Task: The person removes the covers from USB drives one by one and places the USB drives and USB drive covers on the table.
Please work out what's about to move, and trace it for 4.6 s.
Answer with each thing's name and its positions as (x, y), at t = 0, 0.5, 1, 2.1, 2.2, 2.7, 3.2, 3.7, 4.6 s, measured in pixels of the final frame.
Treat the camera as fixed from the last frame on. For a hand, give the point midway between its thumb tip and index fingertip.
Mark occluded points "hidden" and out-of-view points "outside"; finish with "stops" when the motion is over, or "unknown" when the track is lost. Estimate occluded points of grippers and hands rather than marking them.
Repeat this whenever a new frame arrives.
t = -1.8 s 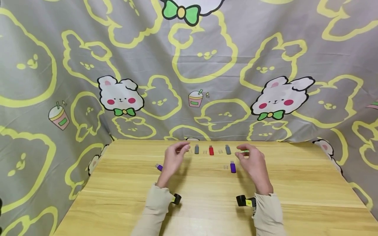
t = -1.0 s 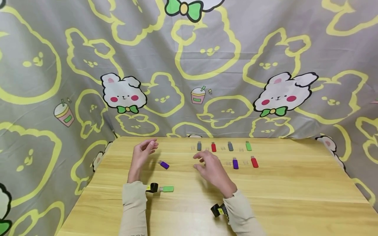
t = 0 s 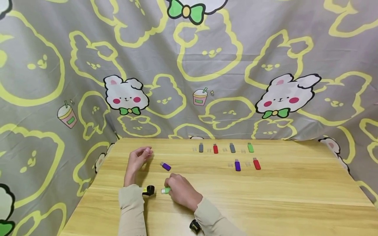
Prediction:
green USB drive: (167, 190) (179, 183) (202, 160) (206, 155) (206, 155) (206, 156) (213, 155) (223, 152) (218, 165)
clear USB drive cover: (163, 191) (175, 183) (197, 158) (202, 153) (202, 153) (202, 154) (196, 150) (194, 151) hidden
left hand: (148, 148) (159, 146) (180, 145) (204, 153) (204, 154) (204, 155) (197, 151) (194, 151) (196, 155)
right hand: (167, 191) (180, 185) (201, 162) (206, 155) (206, 155) (207, 156) (214, 156) (223, 153) (219, 163)

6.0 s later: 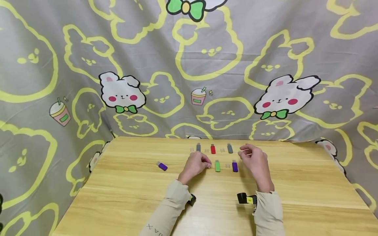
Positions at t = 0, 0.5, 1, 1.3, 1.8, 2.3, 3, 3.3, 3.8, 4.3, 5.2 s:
purple USB drive: (162, 167) (162, 167) (162, 167) (162, 167) (162, 167) (162, 167) (159, 165) (158, 167) (166, 167) (187, 158) (198, 154)
clear USB drive cover: (158, 163) (158, 163) (158, 163) (158, 163) (158, 163) (158, 163) (160, 165) (161, 165) (162, 167) (183, 156) (195, 152)
left hand: (211, 166) (211, 165) (197, 155) (182, 146) (162, 144) (148, 145) (140, 147) (141, 147) (149, 146) (173, 144) (195, 151)
right hand: (241, 152) (240, 154) (236, 154) (226, 154) (201, 156) (171, 161) (159, 169) (160, 171) (164, 169) (186, 159) (198, 155)

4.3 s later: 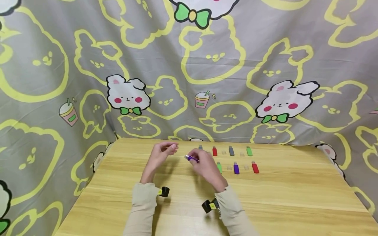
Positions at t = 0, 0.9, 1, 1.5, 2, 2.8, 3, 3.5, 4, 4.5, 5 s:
purple USB drive: (191, 159) (201, 155) (202, 155) (201, 156) (201, 155) (212, 153) (210, 155) (204, 164) (202, 169) stops
clear USB drive cover: (187, 157) (198, 153) (198, 153) (198, 154) (198, 153) (186, 148) (187, 149) (186, 149) (186, 151) (189, 157) (194, 166)
left hand: (176, 145) (198, 152) (199, 153) (199, 154) (198, 153) (186, 148) (186, 149) (185, 150) (186, 152) (189, 157) (194, 165)
right hand: (189, 160) (201, 156) (201, 156) (201, 157) (201, 157) (212, 155) (210, 156) (204, 162) (202, 165) (205, 162) (238, 150)

